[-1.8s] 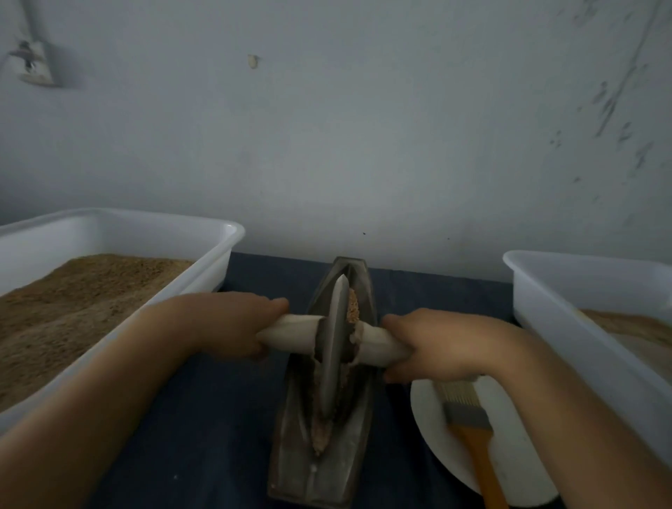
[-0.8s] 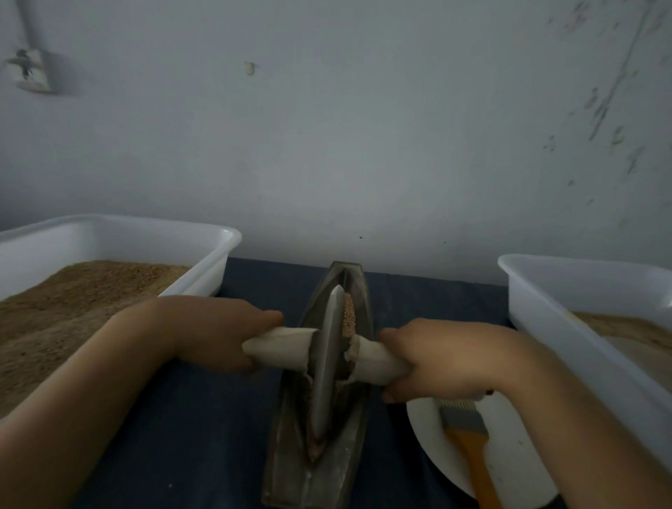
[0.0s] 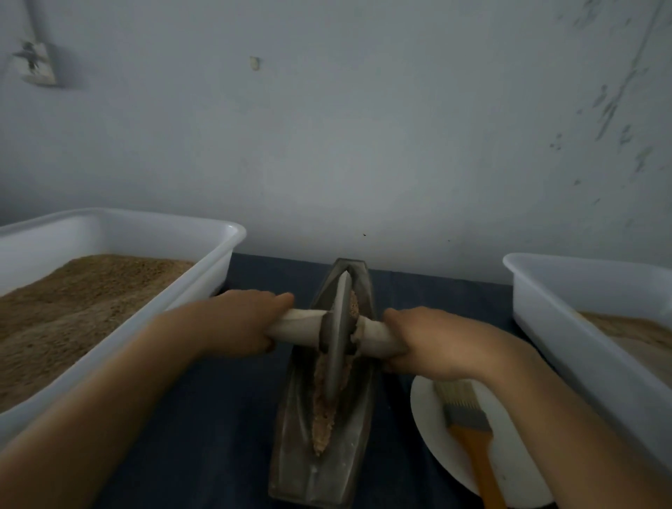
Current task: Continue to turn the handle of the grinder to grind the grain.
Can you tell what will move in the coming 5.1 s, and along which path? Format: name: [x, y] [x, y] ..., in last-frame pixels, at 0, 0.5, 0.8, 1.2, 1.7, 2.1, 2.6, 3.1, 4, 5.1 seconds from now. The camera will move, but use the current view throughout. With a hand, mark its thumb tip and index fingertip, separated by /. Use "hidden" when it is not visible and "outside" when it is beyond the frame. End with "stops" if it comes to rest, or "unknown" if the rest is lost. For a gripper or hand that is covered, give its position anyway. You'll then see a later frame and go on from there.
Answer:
metal grinding wheel with wrapped handle: [339, 333] [343, 320] [346, 305] [334, 355] [347, 307] [338, 338] [340, 320] [338, 327] [342, 305] [344, 303]
left hand: [285, 342]/[297, 322] [291, 323]/[299, 301] [297, 305]/[304, 281] [268, 368]/[276, 351] [295, 306]/[301, 283] [280, 351]/[290, 329] [288, 328]/[299, 302] [287, 337]/[296, 313] [296, 309]/[303, 283] [297, 305]/[304, 279]
right hand: [377, 362]/[381, 341] [378, 346]/[384, 327] [381, 326]/[380, 300] [380, 397]/[385, 370] [380, 324]/[382, 304] [378, 370]/[379, 348] [383, 336]/[379, 316] [381, 347]/[377, 327] [383, 320]/[377, 298] [380, 321]/[380, 300]

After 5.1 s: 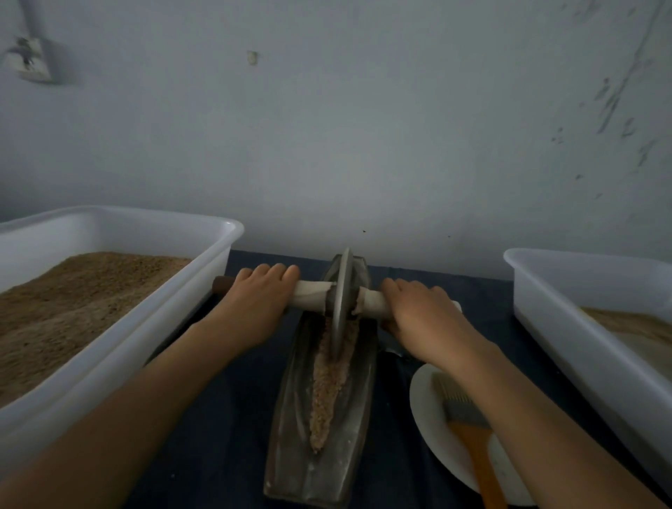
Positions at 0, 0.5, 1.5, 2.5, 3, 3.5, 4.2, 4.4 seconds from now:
metal grinding wheel with wrapped handle: [342, 300] [328, 349] [332, 351] [330, 351] [341, 304] [335, 340] [345, 300] [343, 307]
left hand: [295, 302]/[302, 276] [262, 366]/[274, 346] [265, 366]/[275, 346] [265, 366]/[274, 344] [289, 307]/[296, 282] [273, 353]/[286, 329] [292, 300]/[300, 277] [292, 305]/[299, 284]
right hand: [379, 318]/[379, 296] [380, 392]/[379, 363] [380, 391]/[371, 362] [377, 388]/[375, 364] [376, 318]/[375, 295] [374, 371]/[372, 343] [378, 316]/[379, 296] [380, 322]/[378, 304]

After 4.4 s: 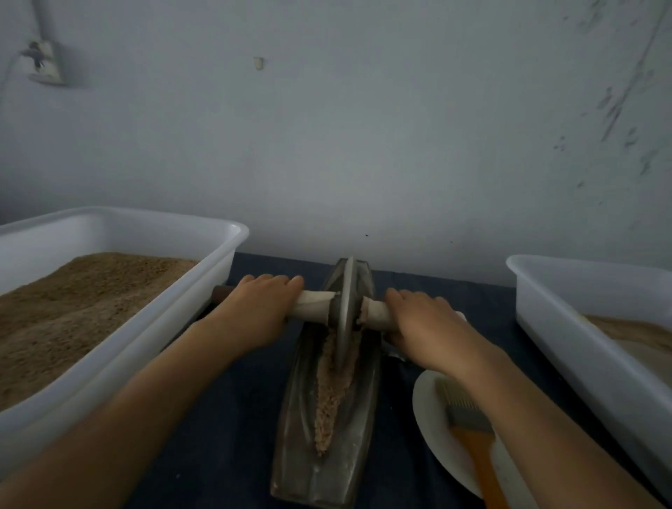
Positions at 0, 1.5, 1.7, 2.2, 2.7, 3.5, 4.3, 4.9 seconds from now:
metal grinding wheel with wrapped handle: [346, 311] [332, 353] [337, 330] [342, 314] [331, 343] [337, 340] [343, 305] [342, 300]
left hand: [297, 308]/[304, 287] [268, 368]/[281, 349] [278, 346]/[292, 323] [292, 316]/[301, 291] [274, 360]/[287, 335] [277, 354]/[289, 330] [295, 306]/[303, 283] [299, 305]/[299, 280]
right hand: [383, 326]/[382, 309] [382, 395]/[382, 370] [382, 351]/[381, 331] [383, 328]/[380, 309] [379, 378]/[376, 351] [381, 367]/[378, 342] [380, 325]/[370, 268] outside/[484, 508]

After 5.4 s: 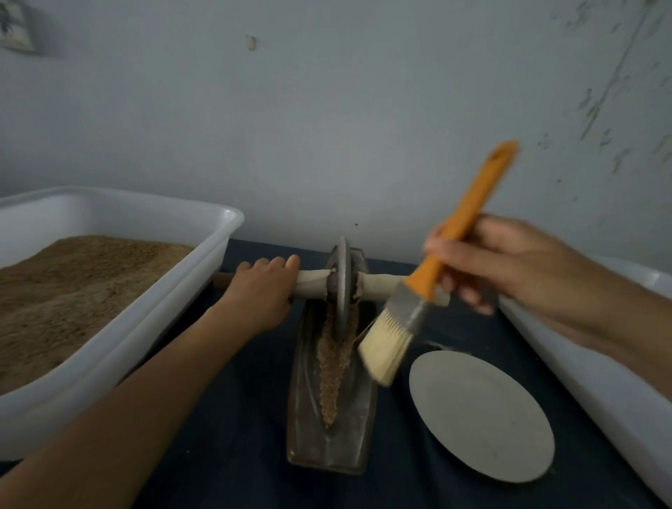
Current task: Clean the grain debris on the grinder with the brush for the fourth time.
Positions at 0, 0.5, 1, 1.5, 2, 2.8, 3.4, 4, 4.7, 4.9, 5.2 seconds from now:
metal grinding wheel with wrapped handle: [343, 285] [345, 283] [343, 285] [343, 288] [327, 324] [324, 327] [324, 325] [325, 321] [324, 320] [326, 320] [335, 312]
orange-handled brush: [425, 278] [353, 327] [359, 329] [401, 284] [379, 233] [362, 268] [383, 250] [479, 270] [466, 407] stops
left hand: [295, 291]/[295, 267] [294, 289]/[295, 264] [294, 289]/[295, 265] [295, 291]/[302, 267] [273, 359]/[286, 309] [276, 340]/[285, 300] [263, 355]/[284, 302] [258, 354]/[284, 302] [261, 348]/[282, 302] [259, 342]/[284, 302] [261, 358]/[287, 311]
right hand: [439, 244]/[423, 259] [335, 302]/[342, 307] [346, 309]/[350, 311] [413, 262]/[401, 261] [380, 214]/[383, 217] [357, 259]/[358, 266] [386, 232]/[386, 238] [485, 266]/[487, 283] [521, 501]/[491, 466] [470, 373]/[456, 343] [387, 330]/[384, 283]

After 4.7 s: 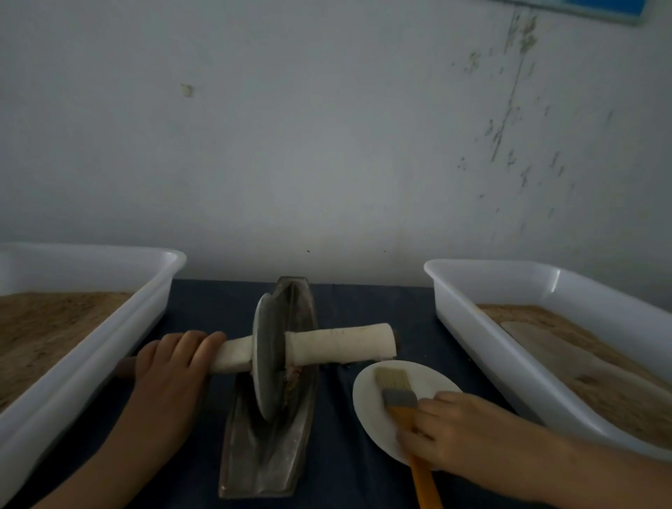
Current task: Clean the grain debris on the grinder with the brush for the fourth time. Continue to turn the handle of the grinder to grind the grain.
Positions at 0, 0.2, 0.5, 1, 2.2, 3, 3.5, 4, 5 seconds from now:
metal grinding wheel with wrapped handle: [268, 353] [269, 352] [276, 344] [297, 302] [289, 314] [286, 316] [278, 352] [289, 316] [285, 326]
left hand: [206, 390]/[223, 340] [203, 383]/[224, 340] [206, 400]/[230, 348] [227, 335]/[249, 300] [241, 320]/[253, 293] [235, 323]/[246, 299] [218, 368]/[224, 355] [235, 327]/[242, 302] [229, 343]/[232, 325]
right hand: [455, 495]/[425, 468] [392, 384]/[378, 358] [325, 355]/[320, 310] [333, 316]/[330, 294] [334, 323]/[328, 301] [334, 321]/[324, 297] [322, 375]/[331, 352] [324, 326]/[323, 301] [321, 330]/[321, 307]

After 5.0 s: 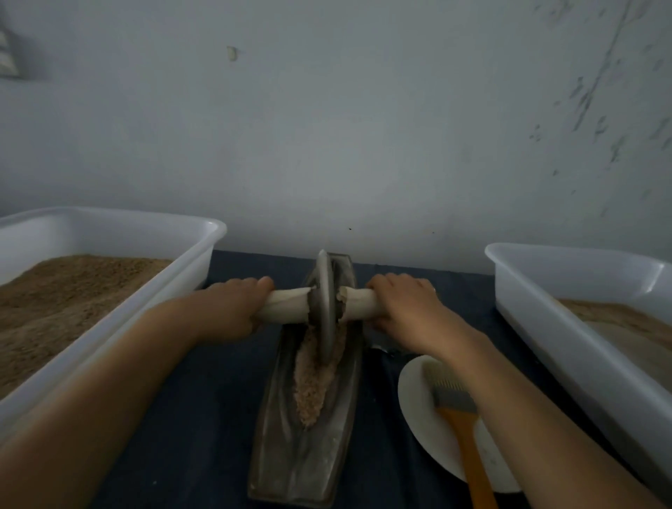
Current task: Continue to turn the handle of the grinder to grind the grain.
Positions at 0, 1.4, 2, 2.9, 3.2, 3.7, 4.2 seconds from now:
metal grinding wheel with wrapped handle: [326, 305] [325, 305] [324, 312] [321, 330] [327, 292] [319, 341] [329, 291]
left hand: [266, 319]/[270, 301] [275, 310]/[283, 285] [269, 324]/[277, 301] [262, 345]/[272, 324] [278, 300]/[285, 275] [254, 356]/[268, 331] [281, 298]/[287, 276]
right hand: [365, 313]/[366, 288] [362, 320]/[367, 295] [359, 333]/[362, 305] [366, 364]/[369, 338] [375, 296]/[364, 275] [365, 372]/[366, 345] [375, 301]/[368, 281]

